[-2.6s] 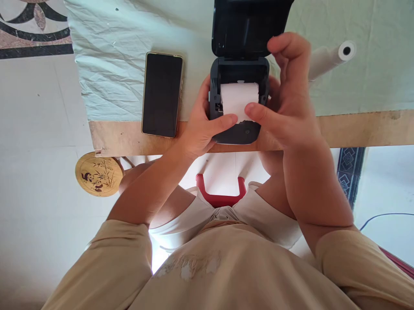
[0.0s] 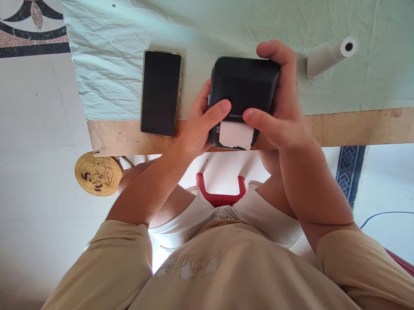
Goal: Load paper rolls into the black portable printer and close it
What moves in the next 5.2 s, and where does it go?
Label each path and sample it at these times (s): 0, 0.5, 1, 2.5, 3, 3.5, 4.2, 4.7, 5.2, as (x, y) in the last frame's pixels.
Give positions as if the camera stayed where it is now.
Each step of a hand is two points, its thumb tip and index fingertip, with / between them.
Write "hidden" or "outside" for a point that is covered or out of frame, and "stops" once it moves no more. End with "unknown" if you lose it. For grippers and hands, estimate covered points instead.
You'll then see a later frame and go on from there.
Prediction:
thin paper roll with wide black core: (237, 133) (240, 131) (240, 124) (248, 97) (360, 39) (322, 47) (288, 55) stops
white paper roll with narrow core: (332, 56) (332, 56) (332, 56) (332, 56) (332, 56) (332, 56) (332, 56) (374, 23) hidden
left hand: (229, 96)/(237, 76) (228, 95)/(241, 86) (207, 86)/(235, 83) (231, 92)/(244, 74) (225, 85)/(236, 82) (222, 85)/(239, 82) (224, 87)/(240, 75) (225, 86)/(242, 83) (225, 83)/(239, 78)
right hand: (247, 121)/(261, 50) (254, 117)/(262, 59) unknown

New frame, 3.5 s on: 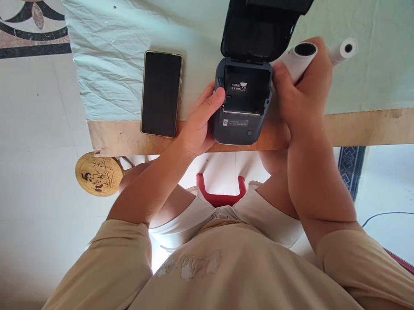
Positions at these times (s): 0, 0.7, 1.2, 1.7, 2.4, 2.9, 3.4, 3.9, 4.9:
thin paper roll with wide black core: (321, 50) (287, 58) stops
white paper roll with narrow core: (342, 52) (342, 52) (363, 32) hidden (248, 85) (242, 90) (240, 92) (241, 94) (240, 123)
left hand: (223, 87)/(239, 83) (224, 88)/(240, 77) (225, 87)/(242, 84) (225, 85)/(239, 80) (228, 88)/(237, 79) (228, 90)/(235, 82) (236, 107)/(230, 87) (237, 108)/(229, 83) (240, 120)/(230, 75)

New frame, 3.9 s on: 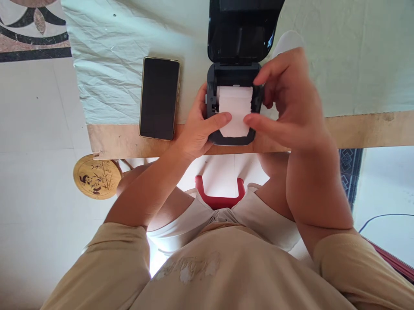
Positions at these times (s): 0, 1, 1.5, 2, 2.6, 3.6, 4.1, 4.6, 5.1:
white paper roll with narrow core: (234, 101) (235, 128) (236, 134) (232, 137) (233, 138) (234, 136) (235, 135) stops
left hand: (233, 113)/(225, 89) (236, 124)/(226, 81) (233, 118)/(228, 79) (225, 105)/(229, 86) (228, 108)/(232, 90) (228, 107)/(233, 91) (207, 87)/(238, 92) (210, 89)/(229, 90) (203, 87)/(234, 87)
right hand: (246, 121)/(256, 85) (250, 123)/(255, 103) (248, 119)/(257, 67) (246, 122)/(250, 67) (249, 124)/(252, 66) (247, 122)/(252, 68) (248, 119)/(252, 67) (255, 112)/(252, 67) (247, 128)/(255, 60)

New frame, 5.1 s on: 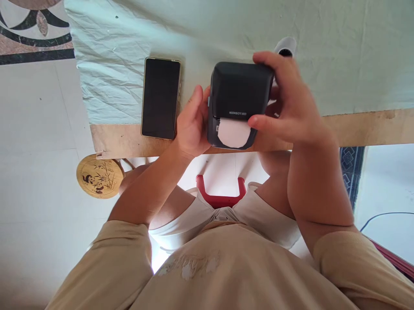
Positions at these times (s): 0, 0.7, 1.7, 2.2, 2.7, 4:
thin paper roll with wide black core: (284, 52) (284, 52) (284, 52) (284, 52) (277, 67) (293, 60)
white paper roll with narrow core: (234, 131) (243, 103) (345, 50) (310, 62) (320, 61) (320, 61)
left hand: (203, 87)/(234, 86) (225, 101)/(235, 88) (217, 90)/(236, 89) (217, 92)/(236, 91) (213, 92)/(233, 87) (212, 93)/(236, 75)
right hand: (247, 126)/(254, 60) (255, 101)/(247, 92) (324, 56)/(331, 50) (301, 81)/(317, 37) (273, 90)/(280, 47) (298, 57)/(303, 35)

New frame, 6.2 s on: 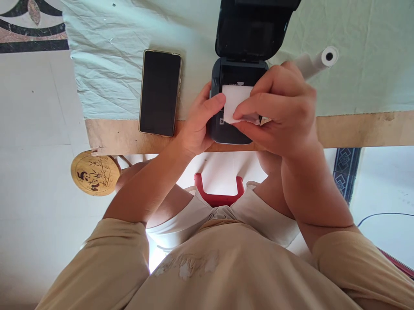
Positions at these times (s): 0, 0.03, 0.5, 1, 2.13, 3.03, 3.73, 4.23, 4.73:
thin paper roll with wide black core: (240, 99) (239, 99) (238, 96) (243, 102) (235, 130) (237, 130) (240, 128) (239, 127) (234, 123)
left hand: (226, 91)/(231, 87) (228, 95)/(231, 86) (234, 108)/(229, 83) (238, 119)/(233, 79) (227, 98)/(234, 81) (230, 100)/(234, 85) (215, 82)/(240, 84) (208, 83)/(236, 86) (205, 80)/(233, 83)
right hand: (240, 117)/(236, 120) (238, 120)/(236, 122) (249, 109)/(257, 81) unknown

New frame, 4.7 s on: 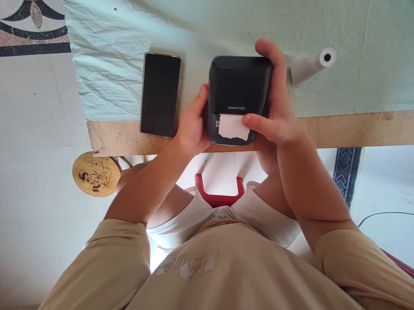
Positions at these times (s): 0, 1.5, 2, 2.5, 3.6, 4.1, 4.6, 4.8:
thin paper roll with wide black core: (234, 124) (343, 50) (327, 53) (306, 92) (278, 94) stops
white paper roll with narrow core: (313, 65) (313, 65) (313, 65) (313, 65) (313, 65) (347, 45) hidden (240, 89)
left hand: (205, 82)/(232, 85) (219, 85)/(237, 88) (220, 88)/(236, 90) (221, 87)/(239, 90) (221, 83)/(236, 87) (221, 83)/(234, 87) (231, 95)/(235, 83) (231, 101)/(234, 83)
right hand: (244, 124)/(258, 45) (327, 55)/(301, 40) (311, 57)/(322, 49) (300, 89)/(298, 82) (314, 85)/(343, 40) (359, 65)/(374, 27) (265, 104)/(261, 59) (257, 105)/(247, 82)

